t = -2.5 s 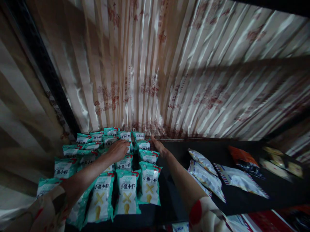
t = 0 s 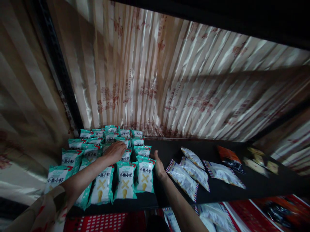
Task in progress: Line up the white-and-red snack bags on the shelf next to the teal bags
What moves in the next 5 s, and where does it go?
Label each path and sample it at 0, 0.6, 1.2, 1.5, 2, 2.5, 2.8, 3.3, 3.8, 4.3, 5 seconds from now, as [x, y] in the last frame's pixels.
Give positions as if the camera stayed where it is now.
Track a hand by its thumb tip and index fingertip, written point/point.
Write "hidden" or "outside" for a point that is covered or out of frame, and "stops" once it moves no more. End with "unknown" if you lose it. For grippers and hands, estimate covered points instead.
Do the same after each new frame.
left hand: [125, 148]/[126, 152] [124, 151]/[127, 151] [125, 150]/[127, 152] [124, 147]/[127, 148] [124, 135]/[129, 137] [118, 128]/[120, 129] [116, 129]/[116, 133] [115, 135]/[116, 135] stops
right hand: [156, 150]/[145, 154] [159, 155]/[148, 156] [160, 152]/[148, 153] [160, 149]/[148, 150] [156, 150]/[147, 150] [163, 139]/[158, 138] [135, 131]/[133, 129] [124, 132]/[124, 131] [123, 131]/[123, 130] [124, 130]/[124, 130] [124, 126]/[124, 125]

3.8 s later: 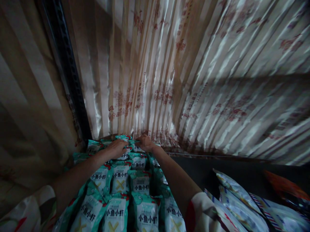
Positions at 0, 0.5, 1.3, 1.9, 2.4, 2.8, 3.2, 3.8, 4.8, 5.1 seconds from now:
left hand: [126, 150]/[128, 148] [126, 150]/[127, 148] [125, 150]/[127, 149] [126, 150]/[127, 149] [125, 150]/[128, 149] [125, 150]/[127, 149] [127, 148]/[130, 146] [133, 140]/[135, 140] [132, 142]/[135, 143] [132, 143]/[134, 144]
right hand: [136, 144]/[135, 142] [137, 143]/[138, 143] [139, 138]/[138, 137] [139, 141]/[138, 141] [138, 141]/[136, 141] [136, 142]/[135, 142] [137, 142]/[136, 142] [137, 141]/[135, 141] [161, 157]/[159, 157] [161, 160]/[159, 158]

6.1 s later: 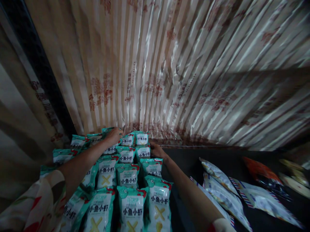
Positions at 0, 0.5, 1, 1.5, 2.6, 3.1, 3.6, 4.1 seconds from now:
left hand: [121, 136]/[124, 137] [121, 136]/[124, 137] [121, 135]/[124, 133] [132, 140]/[134, 143] [133, 146]/[134, 146] [134, 144]/[134, 143] [133, 144]/[133, 145] [133, 145]/[134, 147]
right hand: [144, 151]/[144, 146] [144, 152]/[143, 147] [145, 153]/[144, 149] [151, 145]/[150, 147] [146, 149]/[148, 148] [146, 149]/[148, 149] [156, 157]/[157, 160] [154, 164]/[155, 163]

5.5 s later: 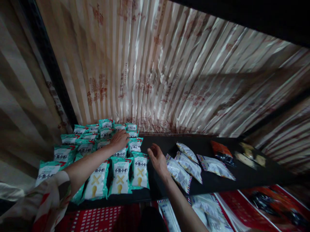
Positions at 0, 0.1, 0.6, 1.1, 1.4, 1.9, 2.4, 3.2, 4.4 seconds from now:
left hand: [128, 139]/[129, 140] [129, 142]/[130, 143] [128, 194]/[137, 184] [124, 193]/[130, 181] [124, 193]/[131, 180] [115, 214]/[125, 198] [106, 219]/[112, 200] [100, 222]/[106, 203] outside/[77, 210]
right hand: [149, 149]/[152, 144] [148, 157]/[153, 149] [143, 170]/[153, 159] [140, 171]/[145, 159] [141, 172]/[146, 160] [142, 176]/[149, 164] [128, 192]/[133, 175] [121, 203]/[124, 185] [94, 187]/[96, 173]

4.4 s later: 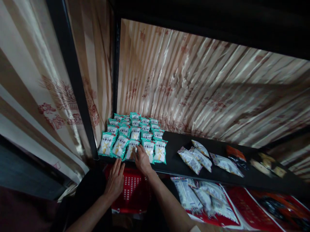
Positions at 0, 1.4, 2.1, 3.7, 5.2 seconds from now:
teal snack bag: [131, 151] [132, 151] [132, 148] [134, 143] [131, 142]
teal snack bag: [120, 147] [121, 145] [120, 145] [120, 141] [121, 144]
left hand: [121, 174]/[125, 163] [123, 159]/[125, 159] [124, 158]/[125, 160] [135, 153]/[139, 148] [125, 137]/[127, 138]
right hand: [136, 153]/[135, 146] [136, 141]/[134, 139] [133, 152]/[140, 143] [137, 151]/[144, 141] [136, 147]/[139, 137]

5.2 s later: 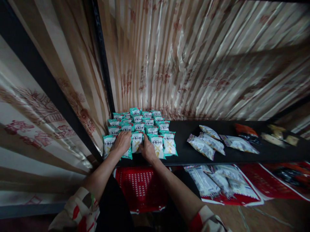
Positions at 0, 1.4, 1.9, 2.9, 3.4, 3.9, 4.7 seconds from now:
left hand: [129, 138]/[131, 138] [138, 144]/[139, 137] [136, 144]/[138, 139] [136, 134]/[138, 137] [134, 135]/[137, 138] [136, 135]/[137, 138] [150, 172]/[154, 167]
right hand: [142, 146]/[144, 134] [158, 159]/[158, 151] [157, 158]/[158, 149] [159, 153]/[162, 147] [159, 150]/[163, 144] [158, 152]/[160, 144] [176, 150]/[178, 144]

